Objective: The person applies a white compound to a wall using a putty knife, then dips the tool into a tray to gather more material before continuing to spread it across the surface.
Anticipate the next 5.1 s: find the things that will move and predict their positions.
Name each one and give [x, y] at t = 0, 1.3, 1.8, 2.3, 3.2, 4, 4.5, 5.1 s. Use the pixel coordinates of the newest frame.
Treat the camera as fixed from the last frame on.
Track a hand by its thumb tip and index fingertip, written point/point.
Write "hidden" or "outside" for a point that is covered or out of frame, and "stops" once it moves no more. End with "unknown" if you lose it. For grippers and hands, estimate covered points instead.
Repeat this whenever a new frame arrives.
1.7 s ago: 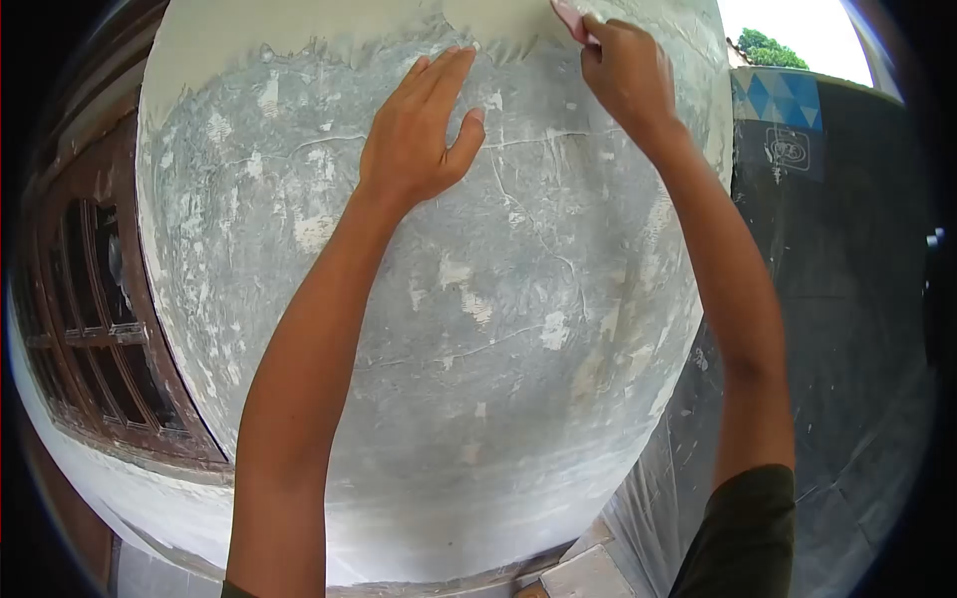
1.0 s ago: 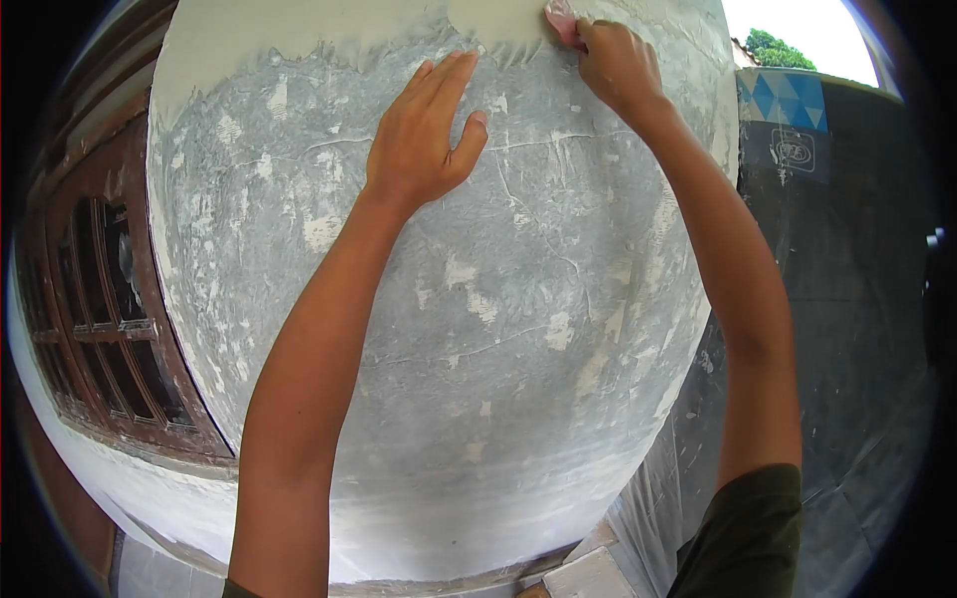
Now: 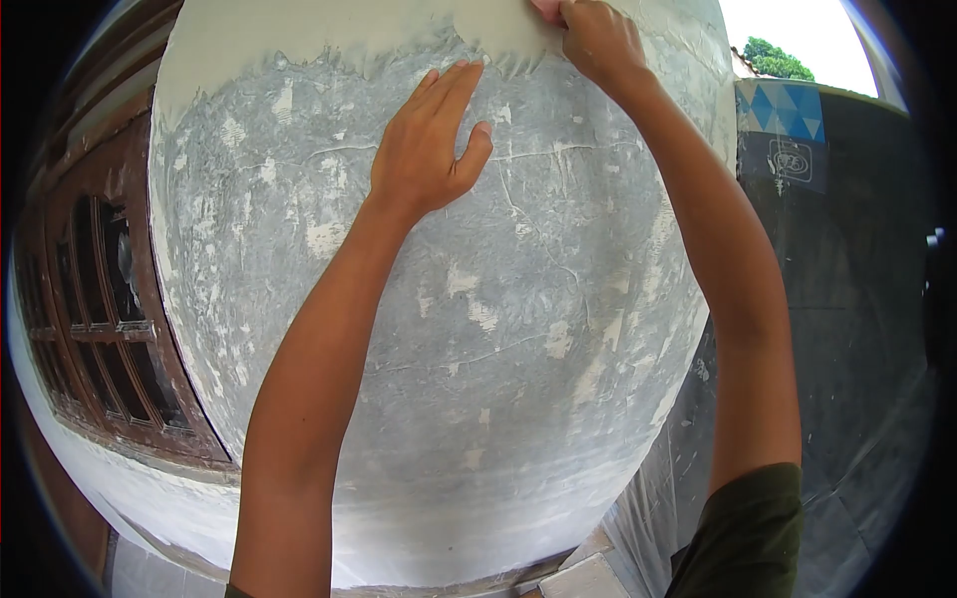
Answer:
pink plastic putty scraper: [547, 9] [568, 60] [546, 73] [531, 65] [542, 87] [565, 12] [542, 9] [554, 29]
right hand: [572, 23]/[571, 25] [596, 82]/[588, 76] [571, 86]/[568, 78] [566, 84]/[557, 76] [573, 105]/[564, 88] [568, 25]/[561, 16] [555, 24]/[553, 24] [581, 51]/[576, 45]

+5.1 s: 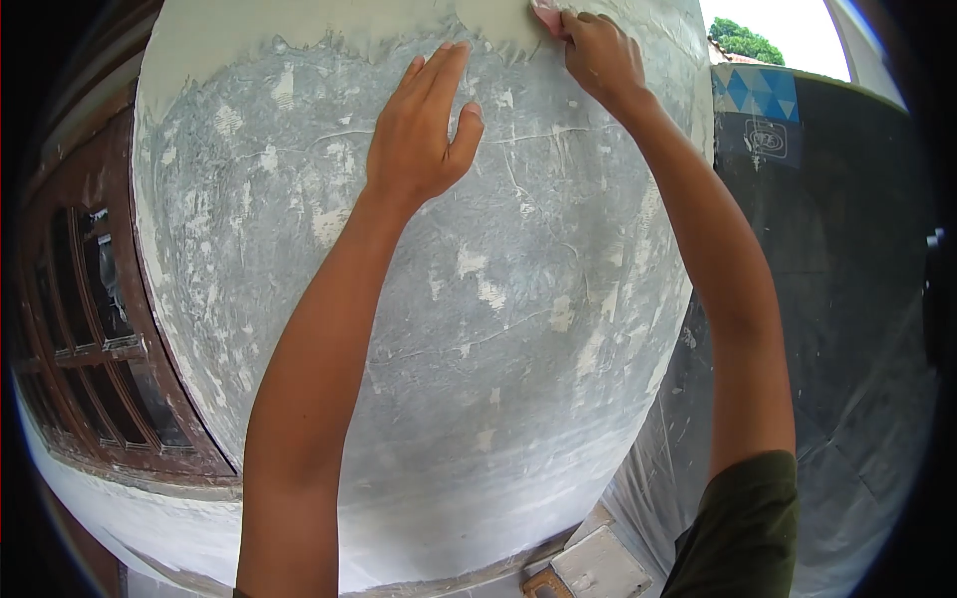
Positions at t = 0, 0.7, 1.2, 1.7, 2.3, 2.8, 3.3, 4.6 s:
pink plastic putty scraper: [550, 18] [558, 63] [567, 66] [581, 67] [605, 28] [594, 30] [592, 26] [549, 78]
left hand: [464, 104]/[469, 45] [474, 112]/[481, 52] [479, 116]/[481, 61] [480, 114]/[487, 59] stops
right hand: [577, 39]/[571, 33] [580, 82]/[569, 60] [591, 87]/[582, 70] [605, 85]/[595, 65] [624, 51]/[616, 37] [613, 57]/[606, 40] [612, 52]/[601, 32] [580, 89]/[571, 81]

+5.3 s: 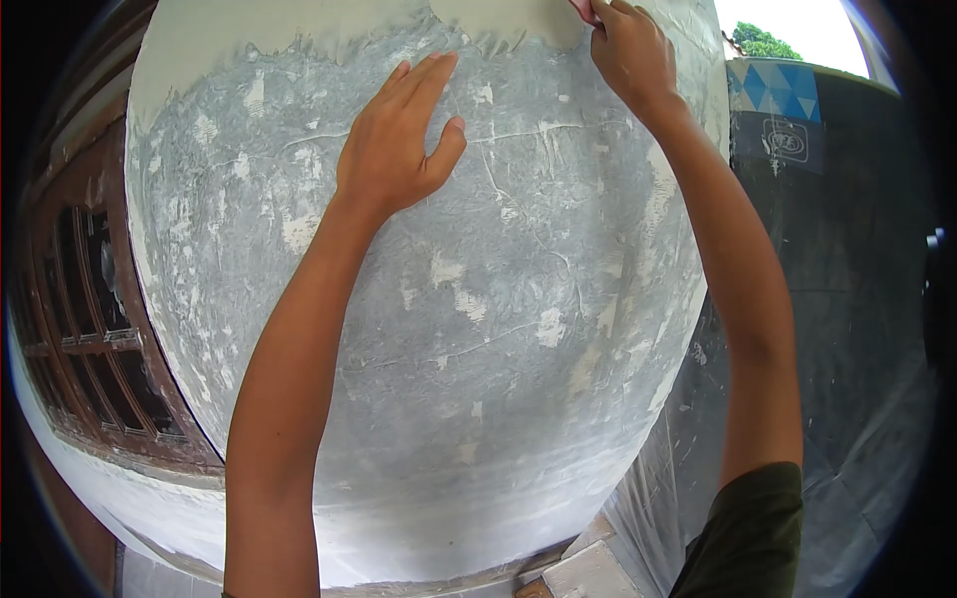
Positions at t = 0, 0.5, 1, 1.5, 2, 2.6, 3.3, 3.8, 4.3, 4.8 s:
pink plastic putty scraper: [585, 10] [574, 5] [580, 4] [585, 8] [591, 8] [573, 3] [578, 61] [578, 47] [571, 41] [555, 33]
right hand: [601, 30]/[593, 20] [597, 32]/[585, 13] [601, 28]/[592, 14] [606, 31]/[598, 19] [611, 35]/[602, 22] [599, 25]/[590, 10] [604, 78]/[598, 61] [606, 67]/[597, 49] [601, 64]/[592, 48] [590, 57]/[580, 42]

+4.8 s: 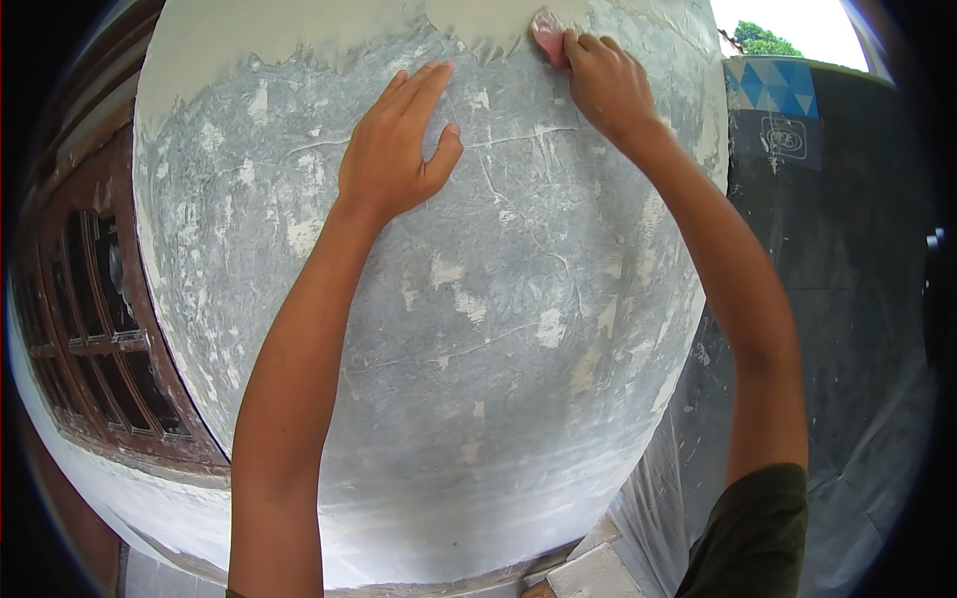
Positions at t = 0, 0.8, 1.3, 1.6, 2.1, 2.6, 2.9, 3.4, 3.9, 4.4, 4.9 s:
pink plastic putty scraper: [549, 37] [573, 7] [581, 14] [551, 91] [565, 72] [587, 98] [672, 200] [680, 406] [662, 508] [617, 587] outside
right hand: [584, 60]/[574, 45] [591, 28]/[583, 15] [596, 35]/[586, 20] [580, 110]/[573, 97] [589, 98]/[582, 85] [611, 128]/[600, 100] [668, 223]/[665, 210] [680, 423]/[675, 412] [661, 520]/[658, 512] [614, 594]/[612, 597] outside

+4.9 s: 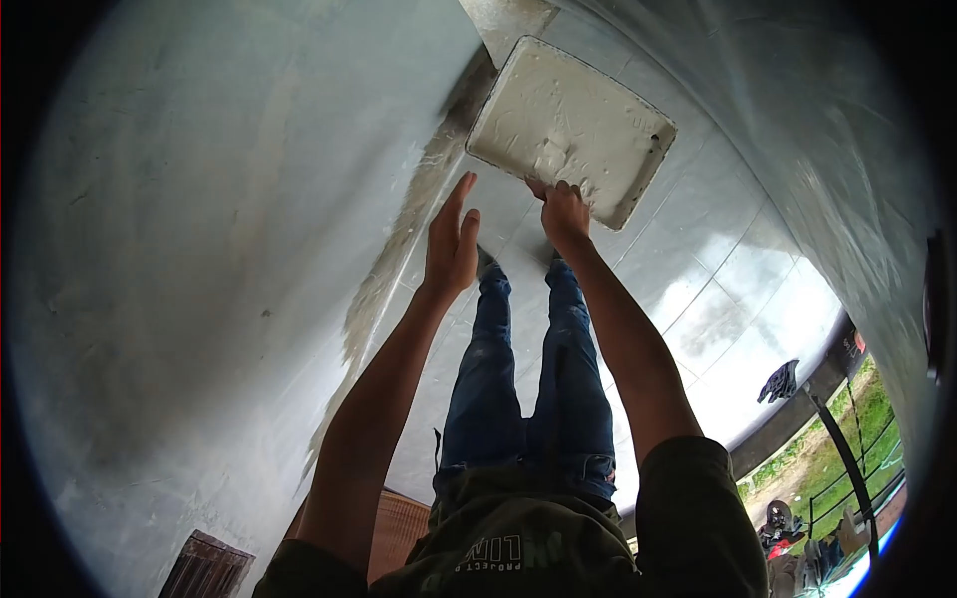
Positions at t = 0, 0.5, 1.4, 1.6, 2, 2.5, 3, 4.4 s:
pink plastic putty scraper: [547, 184] [552, 219] [568, 204] [558, 227] [564, 203] [545, 250] [554, 186] [591, 170]
right hand: [550, 200]/[549, 201] [556, 231]/[554, 232] [571, 224]/[573, 212] [564, 247]/[566, 231] [568, 221]/[569, 210] [553, 263]/[553, 254] [576, 192]/[568, 189] [607, 173]/[603, 161]

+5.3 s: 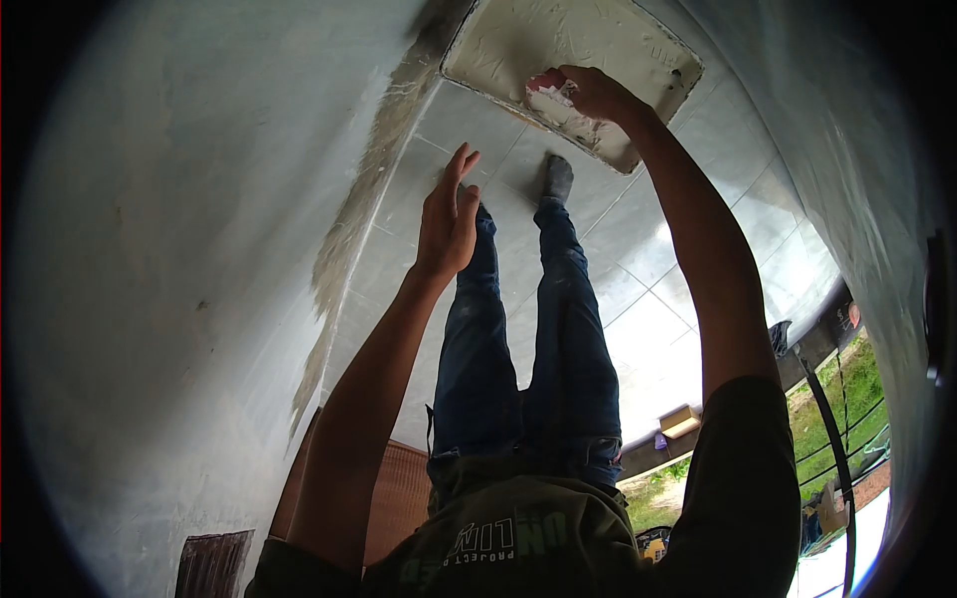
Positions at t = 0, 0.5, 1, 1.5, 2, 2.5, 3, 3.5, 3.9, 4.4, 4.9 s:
pink plastic putty scraper: [550, 93] [560, 79] [541, 84] [480, 104] hidden hidden hidden hidden hidden hidden hidden
left hand: [472, 187]/[463, 144] [470, 191]/[460, 145] [453, 201]/[441, 151] [246, 286]/[187, 165] unknown
right hand: [568, 94]/[556, 78] [578, 80]/[563, 60] [551, 84]/[534, 67] [524, 97]/[476, 46] unknown

